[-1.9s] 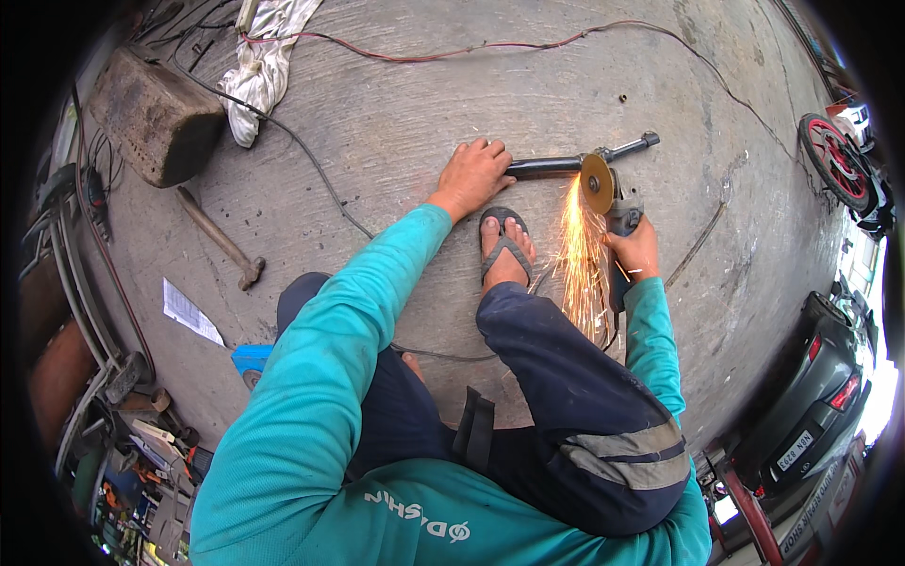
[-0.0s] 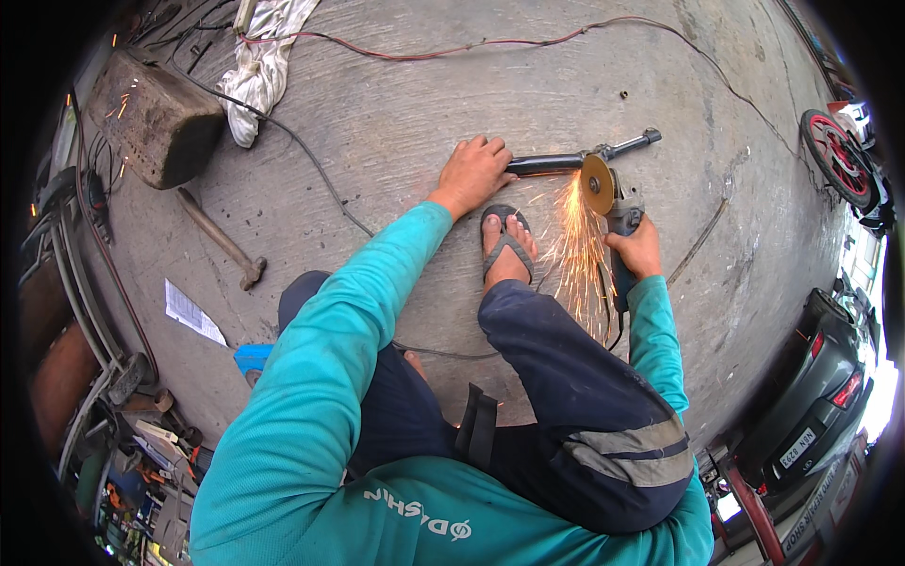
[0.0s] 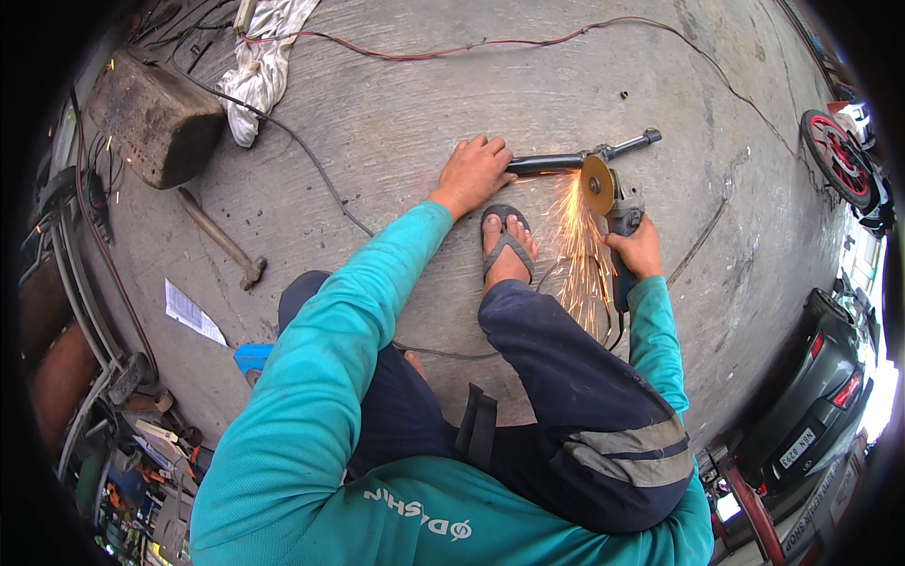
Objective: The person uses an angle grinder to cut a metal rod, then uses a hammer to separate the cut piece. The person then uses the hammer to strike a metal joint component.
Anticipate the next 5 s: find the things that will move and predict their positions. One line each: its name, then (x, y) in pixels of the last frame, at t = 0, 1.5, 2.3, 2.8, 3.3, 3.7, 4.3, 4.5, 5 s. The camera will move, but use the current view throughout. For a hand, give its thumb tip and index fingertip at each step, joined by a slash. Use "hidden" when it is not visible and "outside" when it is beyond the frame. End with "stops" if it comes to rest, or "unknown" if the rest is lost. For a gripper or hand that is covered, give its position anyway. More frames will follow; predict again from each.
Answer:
angle grinder with yellow disc: (618, 224) (627, 215) (628, 228) (614, 227) (613, 220) (619, 216) (625, 207) (625, 208) (623, 214)

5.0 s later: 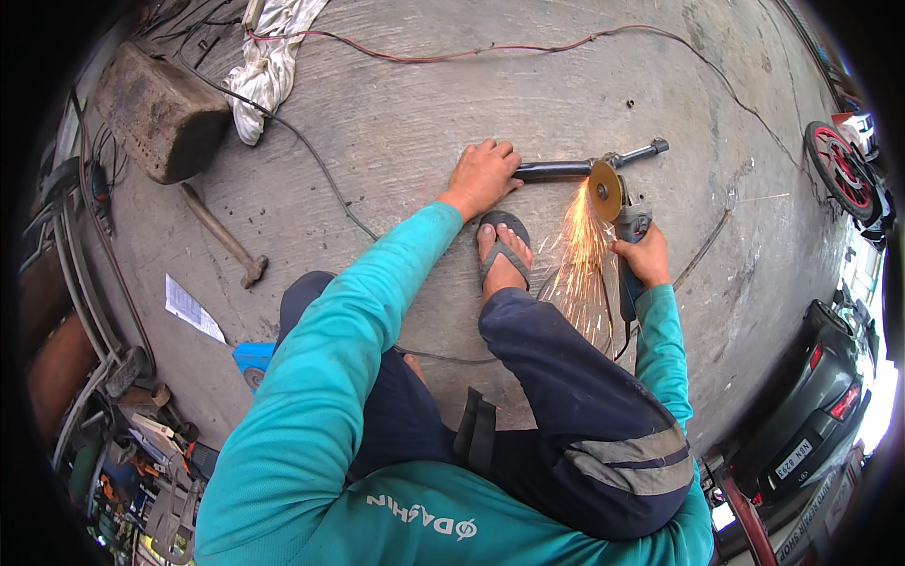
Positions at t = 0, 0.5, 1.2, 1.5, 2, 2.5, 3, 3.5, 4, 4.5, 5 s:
angle grinder with yellow disc: (626, 226) (628, 220) (630, 221) (629, 227) (631, 218) (631, 216) (632, 217) (632, 220) (628, 227) (647, 249) (644, 249)
metal shaft with universal joint: (635, 154) (637, 154) (636, 155) (635, 155) (636, 154) (635, 154) (637, 155) (637, 154) (632, 156) (623, 154) (617, 145)
left hand: (518, 184)/(514, 166) (516, 184)/(513, 165) (518, 184)/(514, 166) (519, 185)/(515, 166) (519, 185)/(514, 167) (519, 185)/(513, 168) (518, 186)/(513, 168) (519, 184)/(513, 166) (518, 184)/(513, 164) (510, 182)/(504, 163) (505, 178)/(494, 159)
right hand: (614, 242)/(631, 227) (615, 234)/(630, 221) (618, 238)/(630, 222) (619, 243)/(629, 227) (618, 233)/(630, 217) (617, 230)/(630, 215) (620, 233)/(632, 218) (618, 237)/(630, 222) (618, 243)/(632, 227) (635, 255)/(637, 247) (632, 253)/(632, 245)

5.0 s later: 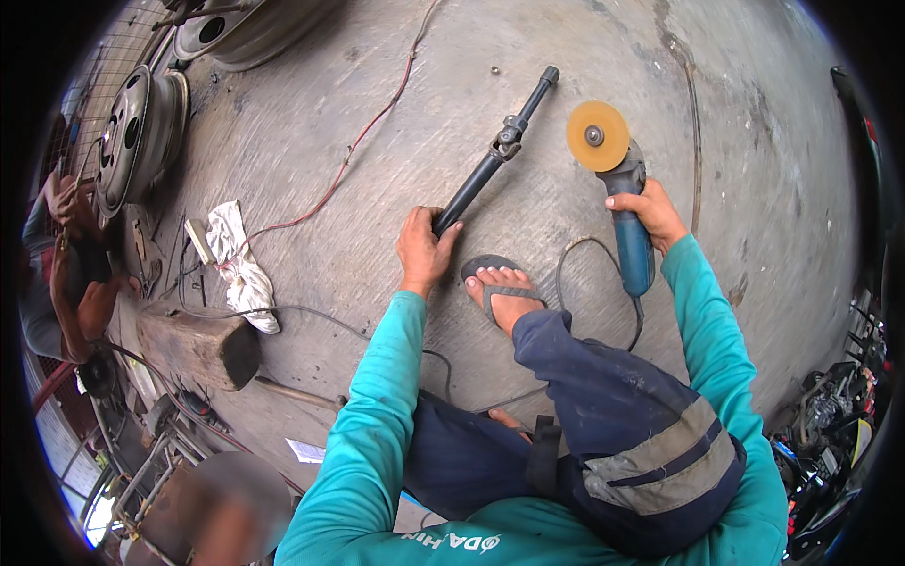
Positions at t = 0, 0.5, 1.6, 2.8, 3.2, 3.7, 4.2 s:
angle grinder with yellow disc: (621, 187) (612, 190) (588, 202) (644, 167) (646, 169) (654, 178) (654, 178)
black metal tube: (464, 197) (456, 192) (447, 204) (459, 187) (437, 218) (403, 267) (331, 330)
metal shaft with universal joint: (526, 112) (514, 105) (512, 102) (515, 98) (477, 116) (453, 162) (381, 158)
left hand: (460, 226)/(441, 218) (456, 221)/(438, 215) (576, 259)/(553, 250) (456, 217)/(436, 204) (451, 250)/(433, 254) (422, 304)/(408, 292) (374, 372)/(363, 351)
right hand: (610, 202)/(612, 189) (604, 205)/(605, 191) (588, 199)/(586, 202) (629, 189)/(641, 182) (626, 219)/(643, 204) (589, 220)/(606, 175) (460, 224)/(431, 126)

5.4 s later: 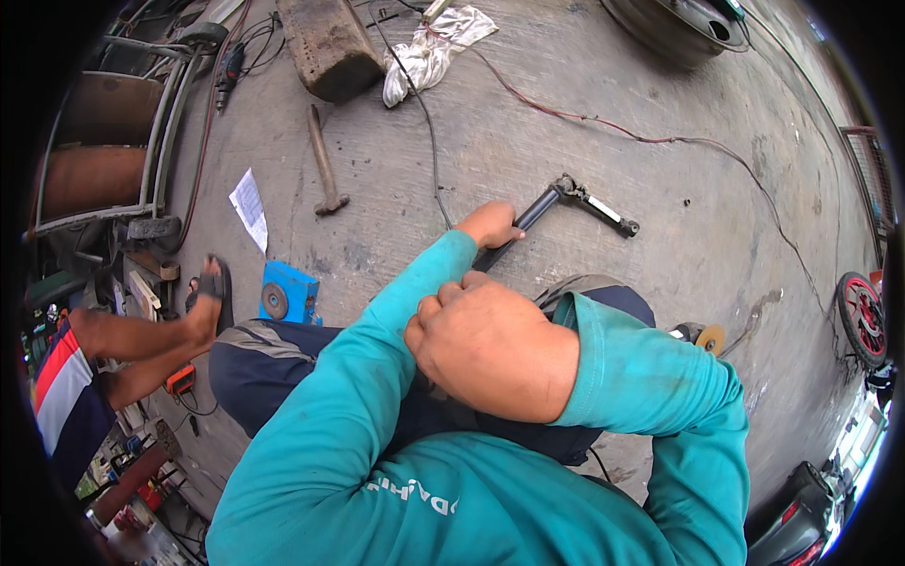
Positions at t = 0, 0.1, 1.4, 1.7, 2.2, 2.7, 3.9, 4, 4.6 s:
black metal tube: (519, 225) (520, 228) (516, 238) (527, 228) (520, 216) (519, 216) (531, 237) (529, 238) (523, 243)
metal shaft with universal joint: (595, 207) (595, 207) (572, 188) (606, 208) (595, 201) (594, 199) (609, 196) (609, 194) (599, 178)
wooden-handled hammer: (324, 163) (324, 163) (598, 203) (596, 233) (691, 173) (677, 170) (642, 219) (674, 237) (638, 234)
left hand: (523, 240)/(507, 233) (524, 239)/(510, 231) (527, 212)/(516, 216) (522, 256)/(508, 242) (515, 236)/(493, 236) (514, 237)/(492, 236) (529, 251)/(509, 256) (528, 249)/(506, 254) (515, 257)/(499, 261)
right hand: (443, 369)/(445, 333) (442, 368)/(444, 333) (588, 218)/(603, 212) (580, 250)/(595, 261) (644, 187)/(642, 194) (620, 192)/(630, 197) (624, 249)/(628, 256) (641, 252)/(643, 256) (614, 258)/(617, 268)

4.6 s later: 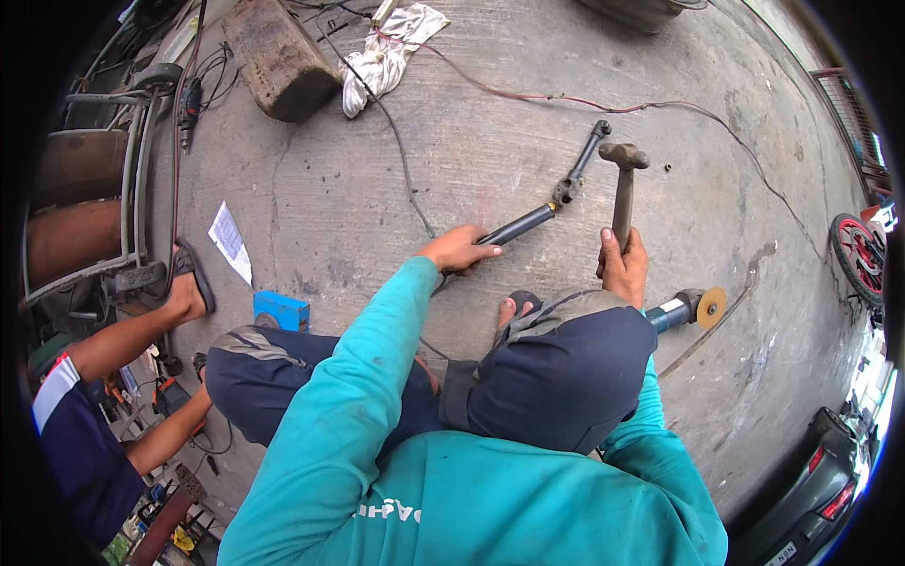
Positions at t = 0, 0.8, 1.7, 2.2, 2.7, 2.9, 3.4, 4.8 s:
black metal tube: (506, 233) (482, 212) (354, 137) (333, 147) (326, 144) (324, 144) (313, 176) (335, 223)
wooden-handled hammer: (622, 205) (638, 241) (639, 207) stops
left hand: (501, 250)/(485, 256) (475, 240)/(490, 226) (324, 159)/(336, 146) (302, 147)/(323, 142) (306, 156)/(322, 146) (303, 159)/(322, 150) (284, 180)/(287, 168) (345, 221)/(342, 204)
right hand: (602, 234)/(607, 244) (634, 272)/(644, 255) (671, 218)/(672, 199) (674, 222)/(675, 192) stops

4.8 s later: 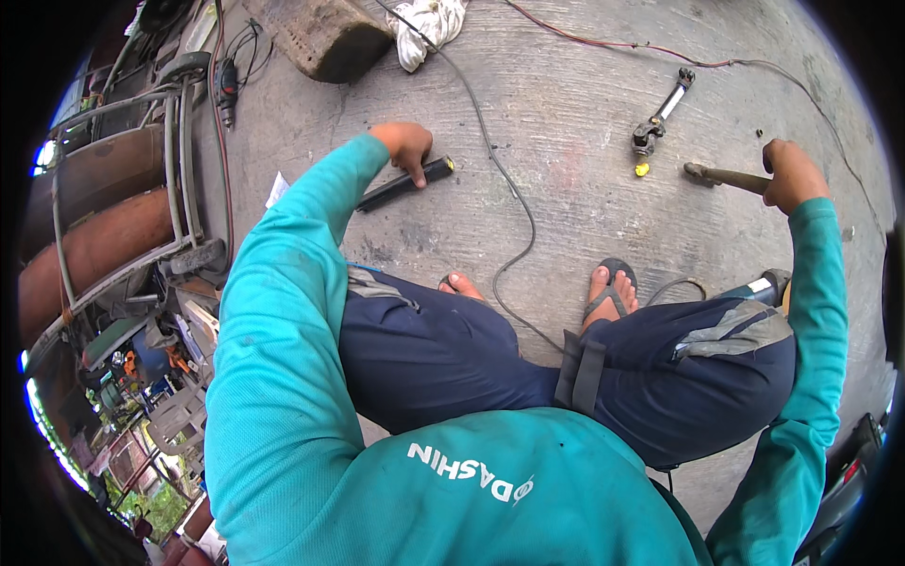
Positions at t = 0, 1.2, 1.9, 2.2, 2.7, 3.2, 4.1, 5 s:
black metal tube: (404, 184) (423, 145) (362, 137) (362, 137) (362, 137) (362, 137) (362, 137) hidden
metal shaft with universal joint: (663, 112) (663, 112) (663, 112) (663, 112) (643, 112) (501, 94) (479, 120) (453, 88)
left hand: (415, 181)/(411, 163) (397, 171)/(429, 149) (379, 111)/(387, 74) (595, 82)/(623, 81) (641, 109)/(646, 114) (494, 101)/(506, 81) (472, 132)/(475, 105) (450, 82)/(459, 74)
right hand: (774, 200)/(774, 167) (773, 196)/(773, 162) (769, 191)/(772, 162) (764, 188)/(769, 166) (767, 188)/(768, 175) (762, 187)/(764, 168) (764, 176)/(765, 160) (763, 188)/(768, 163)

